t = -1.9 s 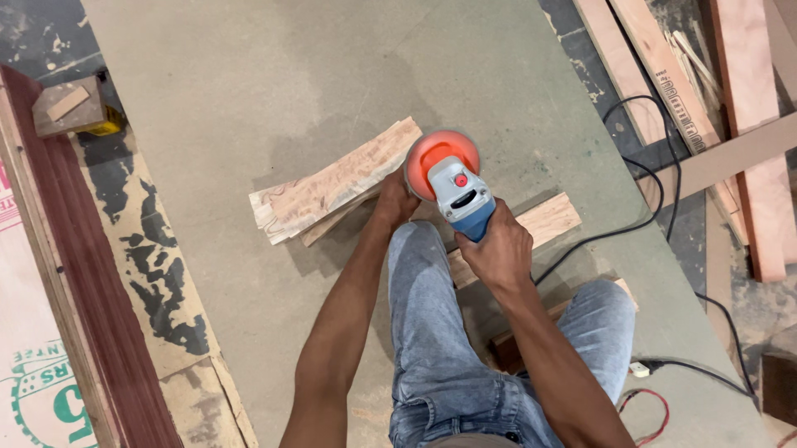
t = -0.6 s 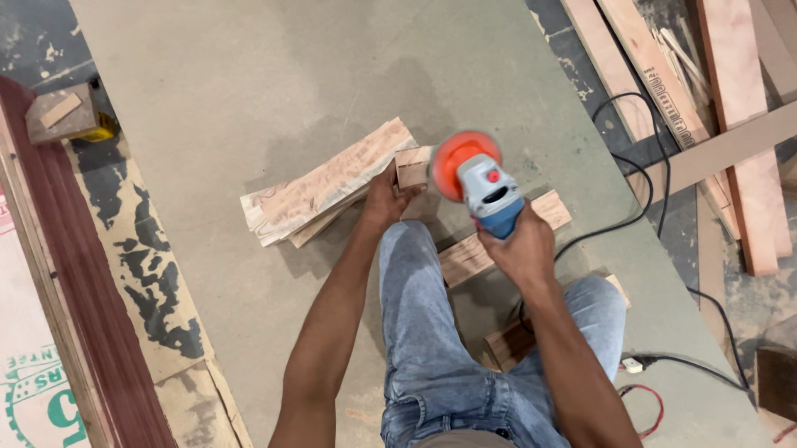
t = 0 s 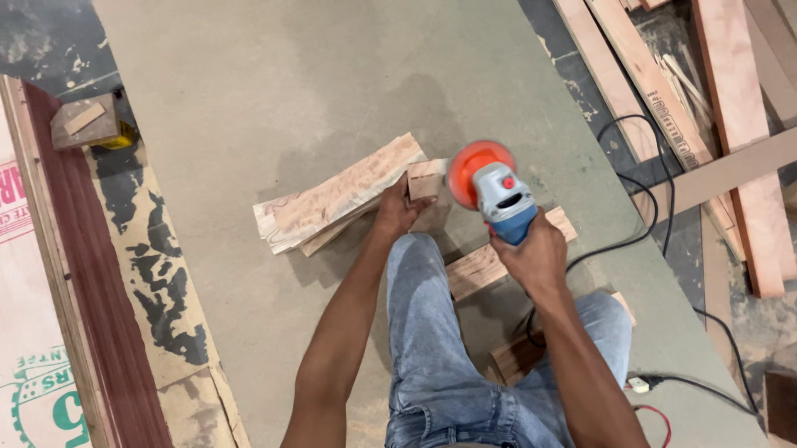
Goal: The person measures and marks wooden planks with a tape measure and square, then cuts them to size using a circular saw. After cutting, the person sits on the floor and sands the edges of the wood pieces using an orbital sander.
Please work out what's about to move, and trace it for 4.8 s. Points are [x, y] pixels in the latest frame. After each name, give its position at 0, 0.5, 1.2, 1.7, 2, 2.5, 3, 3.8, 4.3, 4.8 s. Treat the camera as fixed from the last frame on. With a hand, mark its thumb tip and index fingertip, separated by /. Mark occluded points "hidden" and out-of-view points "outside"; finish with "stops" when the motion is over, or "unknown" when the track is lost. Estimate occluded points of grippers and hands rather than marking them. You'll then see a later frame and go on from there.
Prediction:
blue and silver sander with orange disc: [502, 193] [462, 195] [510, 195] [520, 197] [510, 193] [461, 201] [537, 188] [587, 206] [577, 222] [541, 226]
short plywood piece: [427, 180] [413, 192] [430, 184] [434, 183] [431, 180] [413, 194] [435, 180] [441, 183] [455, 180] [448, 180]
left hand: [435, 199]/[423, 172] [425, 200]/[418, 172] [436, 203]/[424, 177] [437, 203]/[423, 176] [435, 202]/[420, 174] [425, 201]/[422, 176] [436, 201]/[423, 175] [453, 201]/[416, 156] [477, 211]/[440, 151] [453, 221]/[428, 162]
right hand: [491, 232]/[524, 215] [462, 236]/[491, 219] [499, 236]/[529, 221] [505, 234]/[536, 218] [498, 236]/[529, 219] [462, 239]/[492, 223] [518, 225]/[548, 213] [559, 229]/[576, 225] [550, 247]/[571, 239] [519, 255]/[544, 242]

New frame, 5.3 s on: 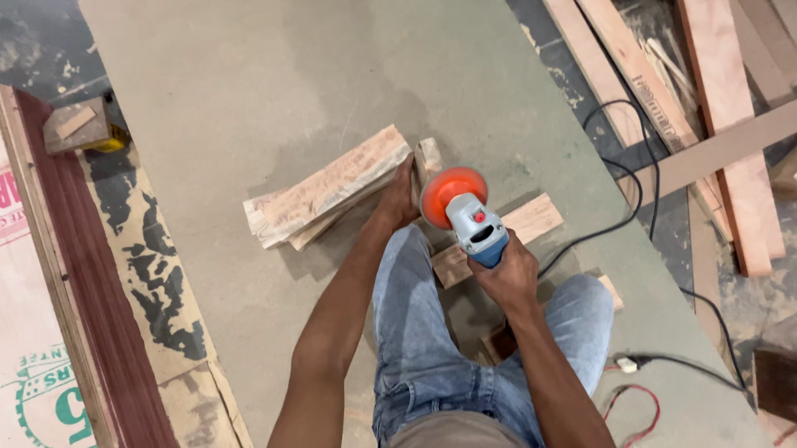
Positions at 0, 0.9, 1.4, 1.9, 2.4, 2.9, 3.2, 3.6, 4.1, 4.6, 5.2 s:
blue and silver sander with orange disc: [472, 223] [482, 220] [477, 219] [497, 209] [509, 208] [495, 217] [538, 206] [567, 216] [570, 222] [528, 216] [497, 225]
short plywood piece: [428, 164] [426, 167] [429, 164] [427, 169] [427, 169] [426, 170] [428, 168] [436, 169] [436, 178] [445, 174] [448, 170]
left hand: [435, 205]/[410, 151] [434, 211]/[407, 152] [436, 210]/[409, 152] [435, 209]/[405, 153] [434, 211]/[404, 153] [433, 211]/[405, 153] [450, 200]/[396, 144] [436, 192]/[424, 160] [422, 138]/[423, 153] [450, 138]/[451, 154] [453, 139]/[453, 154]
right hand: [465, 252]/[493, 228] [474, 248]/[502, 230] [469, 249]/[497, 228] [484, 240]/[511, 222] [490, 239]/[515, 222] [481, 246]/[508, 227] [513, 231]/[535, 226] [539, 231]/[555, 229] [543, 239]/[555, 233] [511, 246]/[538, 231] [486, 252]/[513, 229]

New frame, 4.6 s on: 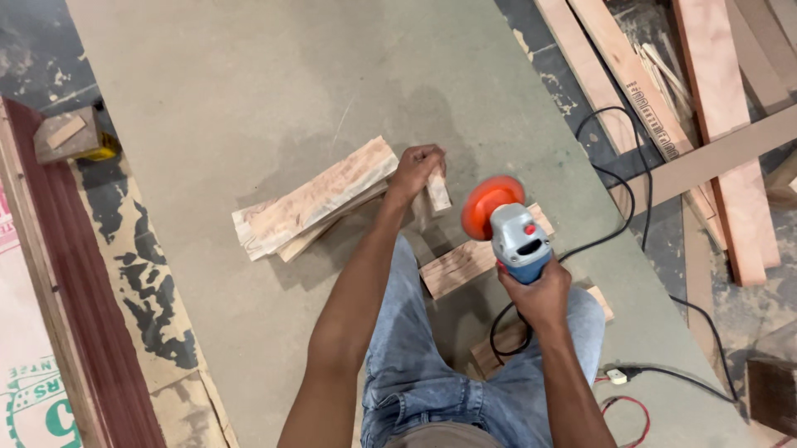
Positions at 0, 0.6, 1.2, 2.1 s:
blue and silver sander with orange disc: [517, 235] [485, 244] [524, 231] [511, 235]
right hand: [499, 266]/[526, 251] [474, 272]/[501, 249] [504, 263]/[532, 247] [495, 265]/[522, 246]

